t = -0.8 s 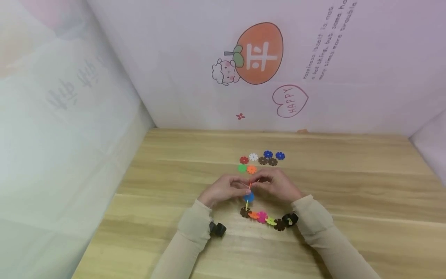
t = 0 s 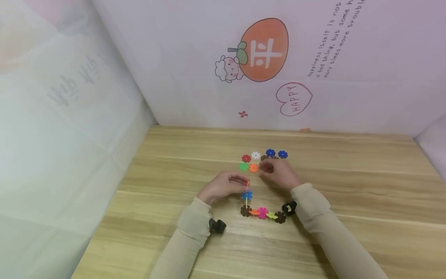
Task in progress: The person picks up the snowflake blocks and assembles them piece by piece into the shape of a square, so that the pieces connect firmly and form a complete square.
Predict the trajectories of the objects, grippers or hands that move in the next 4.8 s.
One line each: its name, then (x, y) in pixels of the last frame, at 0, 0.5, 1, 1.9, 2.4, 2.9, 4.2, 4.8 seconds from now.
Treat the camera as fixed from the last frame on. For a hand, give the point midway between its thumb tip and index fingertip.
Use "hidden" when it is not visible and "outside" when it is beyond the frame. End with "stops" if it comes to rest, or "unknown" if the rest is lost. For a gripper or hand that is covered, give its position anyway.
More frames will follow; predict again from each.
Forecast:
orange snowflake block: (254, 168) (254, 169) (253, 168) (256, 176) (254, 178) (252, 180) (252, 180) (248, 182)
right hand: (264, 171) (258, 170) (258, 171) (262, 173) (258, 174) (255, 175) (255, 175) (250, 179)

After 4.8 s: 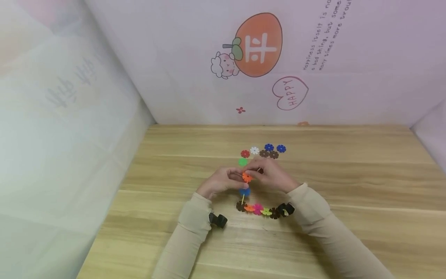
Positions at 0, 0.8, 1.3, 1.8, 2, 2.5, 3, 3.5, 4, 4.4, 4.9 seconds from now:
brown snowflake block: (274, 155) (274, 155) (274, 155) (274, 155) (272, 154) (273, 161) (270, 168) (259, 176) (255, 179) (253, 179) (251, 180)
right hand: (249, 174) (268, 172) (285, 162) (280, 155) (277, 154) (277, 159) (275, 169) (266, 178) (260, 181) stops

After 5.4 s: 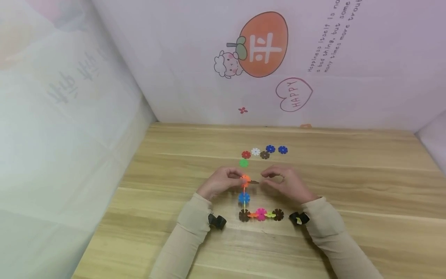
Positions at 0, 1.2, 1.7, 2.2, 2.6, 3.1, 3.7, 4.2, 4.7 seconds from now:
green snowflake block: (244, 163) (244, 163) (242, 162) (243, 164) (252, 167) (267, 174) (263, 180) (261, 181) (259, 182)
right hand: (266, 180) (251, 166) (246, 164) (248, 164) (257, 169) (271, 175) (267, 181) (264, 183) (263, 183)

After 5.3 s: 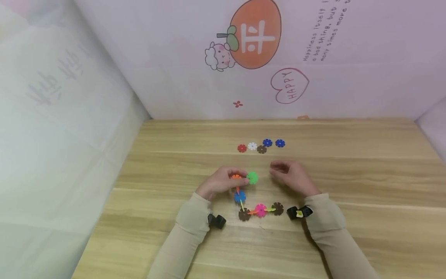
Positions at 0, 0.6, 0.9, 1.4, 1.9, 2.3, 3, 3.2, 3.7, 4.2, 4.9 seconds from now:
orange snowflake block: (236, 178) (236, 178) (237, 178) (236, 178) (237, 178) (238, 178) (238, 179) (239, 179) (239, 179) (238, 180) (234, 194)
green snowflake block: (252, 177) (253, 177) (253, 177) (253, 177) (255, 177) (255, 177) (255, 178) (255, 179) (256, 180) (254, 180) (249, 187)
brown snowflake block: (261, 150) (261, 150) (261, 150) (261, 152) (270, 165) (264, 176) (265, 178) (264, 179) (264, 181) (263, 179) (255, 181)
right hand: (275, 168) (272, 153) (269, 150) (266, 151) (274, 165) (268, 177) (269, 180) (270, 181) (269, 182) (267, 181) (263, 181)

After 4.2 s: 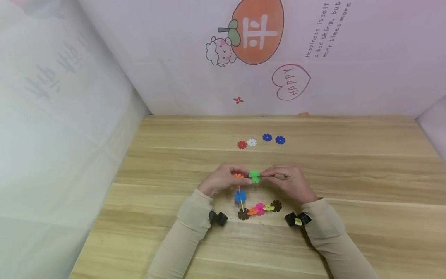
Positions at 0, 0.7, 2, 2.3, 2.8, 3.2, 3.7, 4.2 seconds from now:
orange snowflake block: (238, 177) (234, 191) (230, 197) (232, 197) (235, 199) stops
brown snowflake block: (247, 177) hidden (234, 191) (235, 190) (237, 192) stops
green snowflake block: (254, 177) (249, 184) (239, 186) (238, 184) (239, 185) (241, 186) (243, 186) (244, 187)
dark blue snowflake block: (280, 139) (280, 139) (280, 139) (280, 139) (278, 141) (278, 152) (276, 161) (267, 166)
left hand: (257, 180) (256, 179) (249, 176) (248, 174) (248, 175) (250, 177) (253, 177) (254, 177)
right hand: (267, 178) (263, 178) (289, 148) (287, 142) (282, 140) (281, 153) (280, 161) (272, 165)

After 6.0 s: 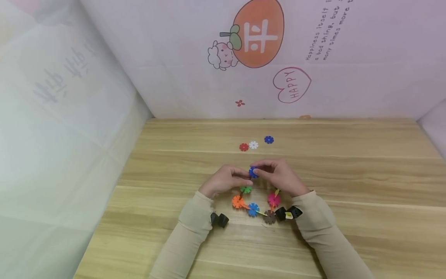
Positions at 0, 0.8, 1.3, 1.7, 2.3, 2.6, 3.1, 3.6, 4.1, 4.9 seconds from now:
orange snowflake block: (238, 201) (237, 205) (237, 209) (237, 210) (236, 210) (236, 210) (234, 208) (236, 208) stops
green snowflake block: (246, 189) (243, 190) (240, 192) (240, 193) (239, 193) (238, 193) (237, 191) stops
dark blue snowflake block: (253, 172) (248, 173) (244, 176) (244, 176) (242, 177) (241, 177) (240, 175) (242, 175) (241, 175) (239, 172)
dark blue snowflake block: (269, 139) (269, 139) (269, 139) (269, 139) (269, 139) (269, 139) (267, 139) (273, 150) (270, 165) (253, 170)
left hand: (257, 180) (255, 177) (252, 177) (249, 176) (247, 176) (246, 176) (245, 174) (247, 174) (246, 174) (244, 172)
right hand: (257, 169) (253, 171) (262, 168) (282, 161) (281, 145) (276, 141) (272, 139) (276, 151) (274, 165) (258, 172)

